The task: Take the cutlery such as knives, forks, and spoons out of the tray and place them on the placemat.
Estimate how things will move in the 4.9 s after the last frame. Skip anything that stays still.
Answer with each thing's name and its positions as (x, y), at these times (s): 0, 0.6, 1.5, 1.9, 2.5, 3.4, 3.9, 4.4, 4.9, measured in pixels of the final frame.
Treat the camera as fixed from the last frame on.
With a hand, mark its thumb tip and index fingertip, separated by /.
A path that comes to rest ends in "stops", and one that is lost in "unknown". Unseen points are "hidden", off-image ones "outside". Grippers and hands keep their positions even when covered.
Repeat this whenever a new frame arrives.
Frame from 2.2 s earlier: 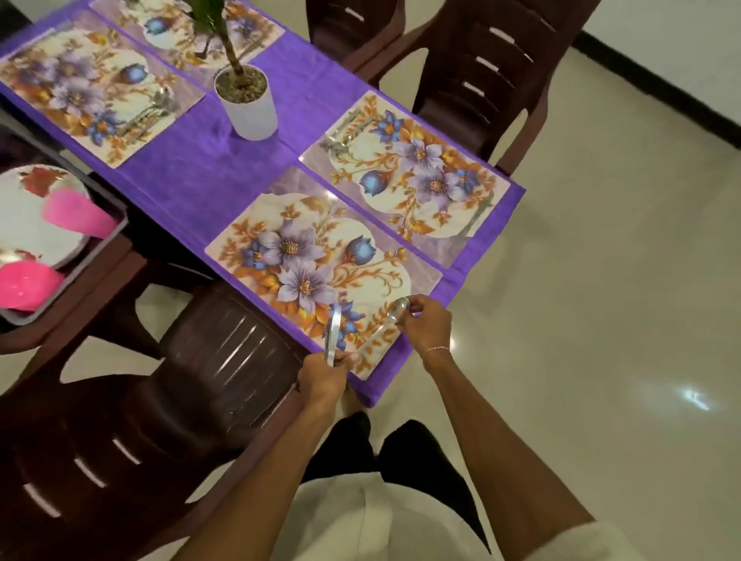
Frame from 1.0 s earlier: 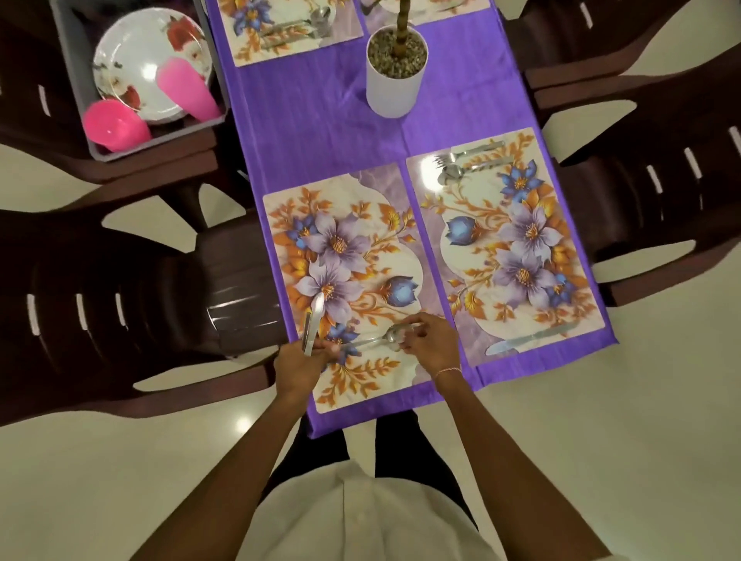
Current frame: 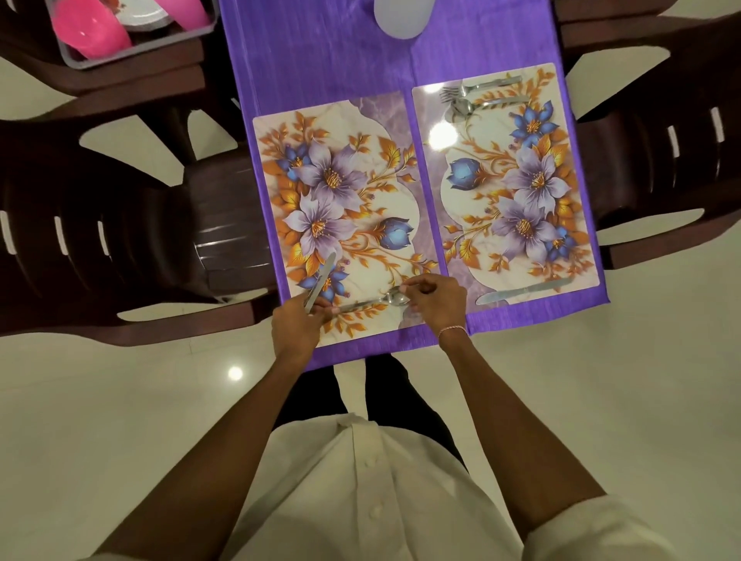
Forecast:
steel fork: hidden (322, 245) (357, 283) (366, 302) (369, 323) stops
steel table knife: (320, 285) (337, 261) (277, 264) (322, 282) (315, 305) (314, 296) (349, 203) (335, 177) (288, 117)
left hand: (336, 305)/(329, 305) (323, 235)/(345, 237) (307, 256)/(305, 272) (335, 304)/(341, 306) (336, 326)/(328, 325) (335, 318)/(322, 320) (332, 215)/(344, 209) (313, 188)/(334, 178) (313, 123)/(315, 125)
right hand: (403, 288)/(405, 283) (369, 266)/(359, 270) (406, 299)/(407, 286) (406, 307)/(402, 292) (410, 318)/(415, 307) (435, 295)/(437, 294) (374, 177)/(371, 182) (363, 110)/(364, 118) (345, 134)/(336, 150)

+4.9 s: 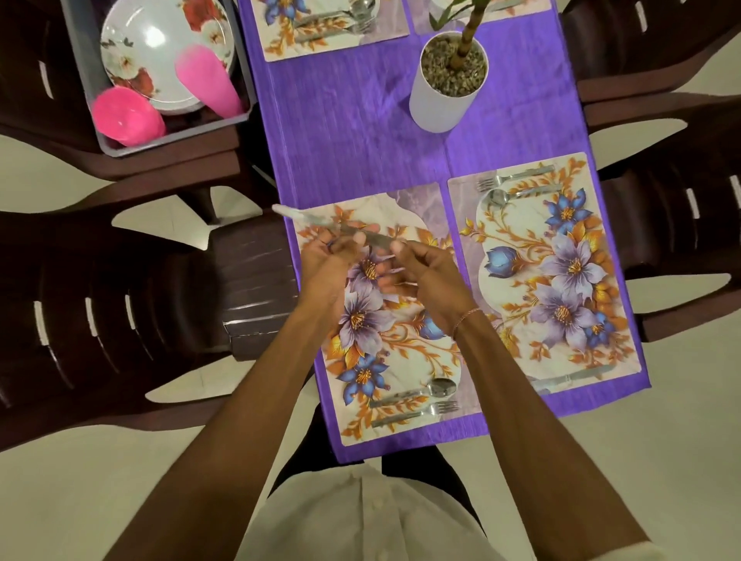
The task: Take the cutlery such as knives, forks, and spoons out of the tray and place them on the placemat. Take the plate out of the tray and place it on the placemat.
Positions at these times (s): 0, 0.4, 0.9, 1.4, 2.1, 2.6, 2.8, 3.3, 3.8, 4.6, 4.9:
steel table knife: (336, 227) (360, 233) (367, 216) (368, 211) (367, 209) (367, 209) (367, 209) hidden hidden hidden hidden
left hand: (363, 238)/(363, 235) (335, 234)/(335, 231) (320, 216)/(318, 214) (321, 213)/(319, 211) (312, 236)/(304, 225) (177, 354)/(119, 311) outside unknown
right hand: (396, 249)/(384, 260) (413, 230)/(416, 223) (412, 201)/(418, 199) (412, 192)/(419, 195) (416, 212)/(417, 206) (256, 335)/(272, 269) (30, 409)/(16, 333) unknown

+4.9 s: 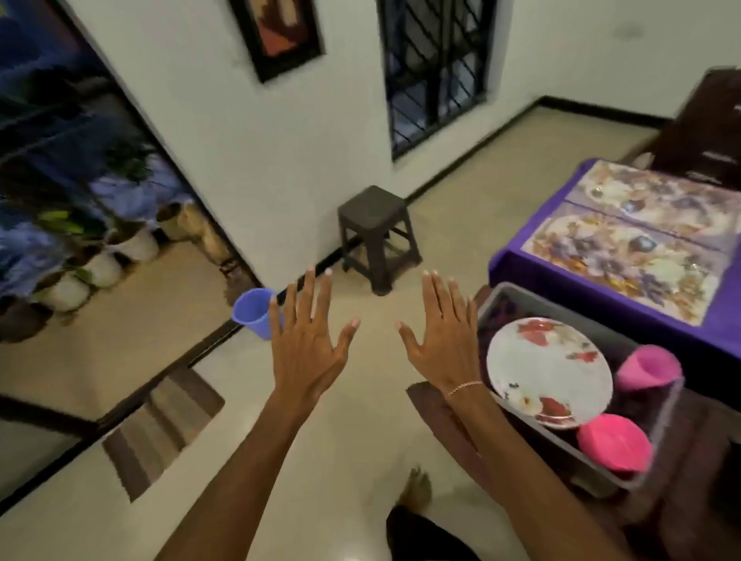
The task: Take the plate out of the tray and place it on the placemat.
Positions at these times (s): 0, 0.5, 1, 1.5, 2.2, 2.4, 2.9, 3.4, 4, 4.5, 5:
white plate with rose print: (549, 372) (549, 372) (548, 369) (545, 381) (536, 347) (520, 312) (485, 242) (533, 231) (602, 240) (614, 252) (613, 261)
left hand: (355, 318)/(325, 273) (486, 301)/(481, 280) (520, 332)/(514, 329) (508, 336)/(505, 335) (511, 294)/(511, 297) (503, 256)/(503, 267) (484, 191)/(481, 203) (528, 185)/(535, 186) (593, 194)/(610, 193) (606, 207)/(625, 206) (606, 220)/(623, 217)
right hand: (400, 321)/(429, 275) (521, 349)/(548, 351) (571, 386)/(596, 397) (597, 403)/(622, 406) (592, 377)/(607, 375) (571, 340)/(592, 339) (524, 258)/(538, 256) (566, 247)/(584, 249) (633, 260)/(649, 268) (645, 274)/(662, 284) (646, 282)/(662, 292)

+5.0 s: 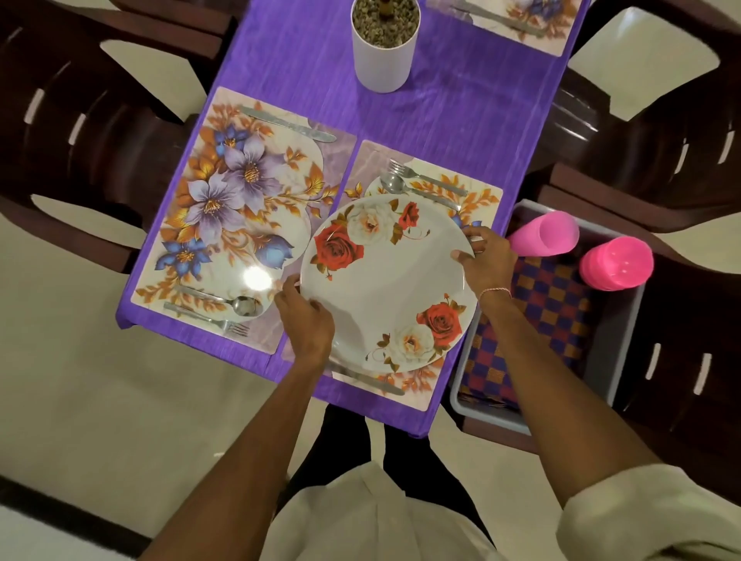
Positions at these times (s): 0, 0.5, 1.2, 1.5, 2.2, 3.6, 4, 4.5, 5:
white plate with rose print: (389, 283) (390, 284) (388, 283) (387, 284) (319, 259) (223, 214) stops
left hand: (315, 302)/(299, 276) (314, 301)/(302, 277) (307, 294)/(300, 293) (307, 293)/(299, 293) (207, 264)/(205, 269) (145, 228)/(139, 229) (142, 226)/(137, 228) stops
right hand: (452, 251)/(464, 233) (453, 253)/(464, 235) (460, 253)/(471, 234) (470, 254)/(471, 235) (414, 210)/(413, 184) (287, 176)/(298, 160) (286, 177)/(300, 162) (288, 174)/(306, 166) (287, 175)/(304, 167)

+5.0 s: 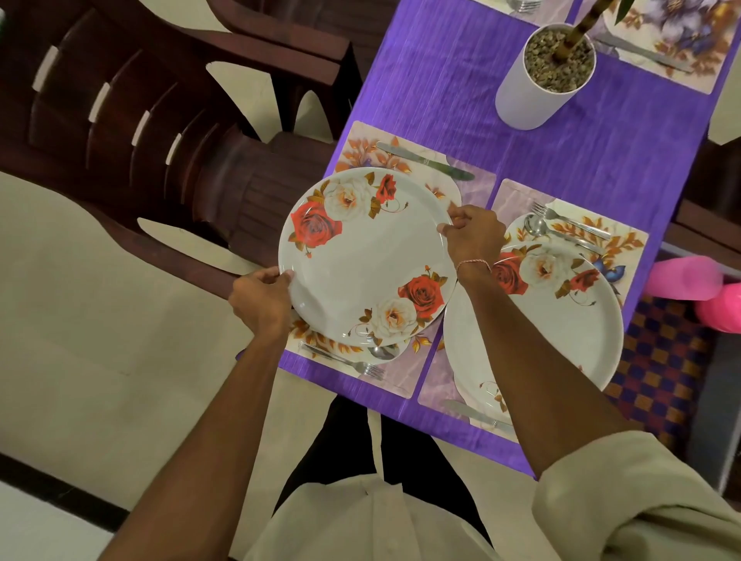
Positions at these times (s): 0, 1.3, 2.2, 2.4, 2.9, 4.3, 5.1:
white plate with rose print: (368, 257) outside outside outside outside outside outside
left hand: (290, 268)/(277, 268) outside outside outside outside outside outside
right hand: (438, 219)/(452, 210) (89, 102)/(88, 87) outside outside outside outside outside

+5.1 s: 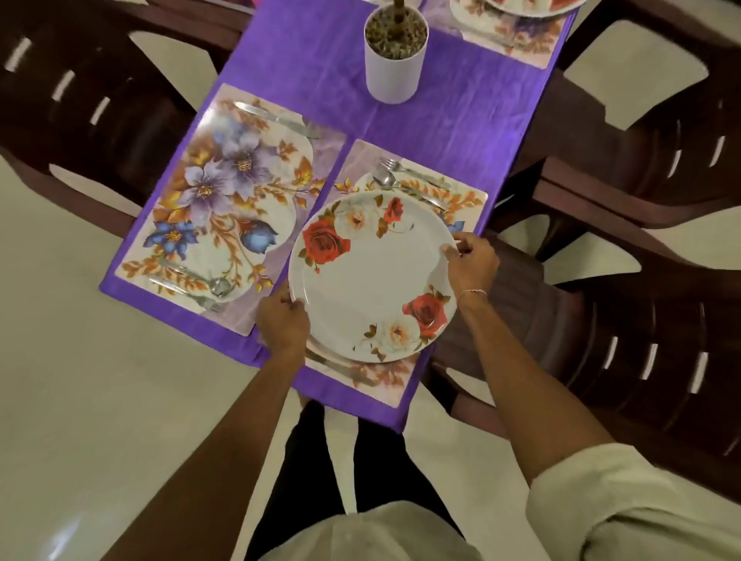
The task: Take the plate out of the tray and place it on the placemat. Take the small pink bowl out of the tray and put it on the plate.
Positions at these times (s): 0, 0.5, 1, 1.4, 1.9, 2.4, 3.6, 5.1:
white plate with rose print: (375, 276) (372, 270) (375, 270) (370, 266) (219, 191) (218, 201) (196, 191) hidden
left hand: (297, 305)/(300, 292) (299, 292)/(296, 280) (301, 291)/(293, 283) (291, 286)/(287, 281) (138, 198)/(135, 192) (148, 218)/(146, 214) (99, 172)/(83, 148) outside
right hand: (445, 246)/(451, 238) (447, 245)/(454, 238) (448, 243)/(457, 238) (451, 229)/(461, 220) (310, 166)/(316, 157) (304, 176)/(302, 168) (219, 141)/(242, 125) outside

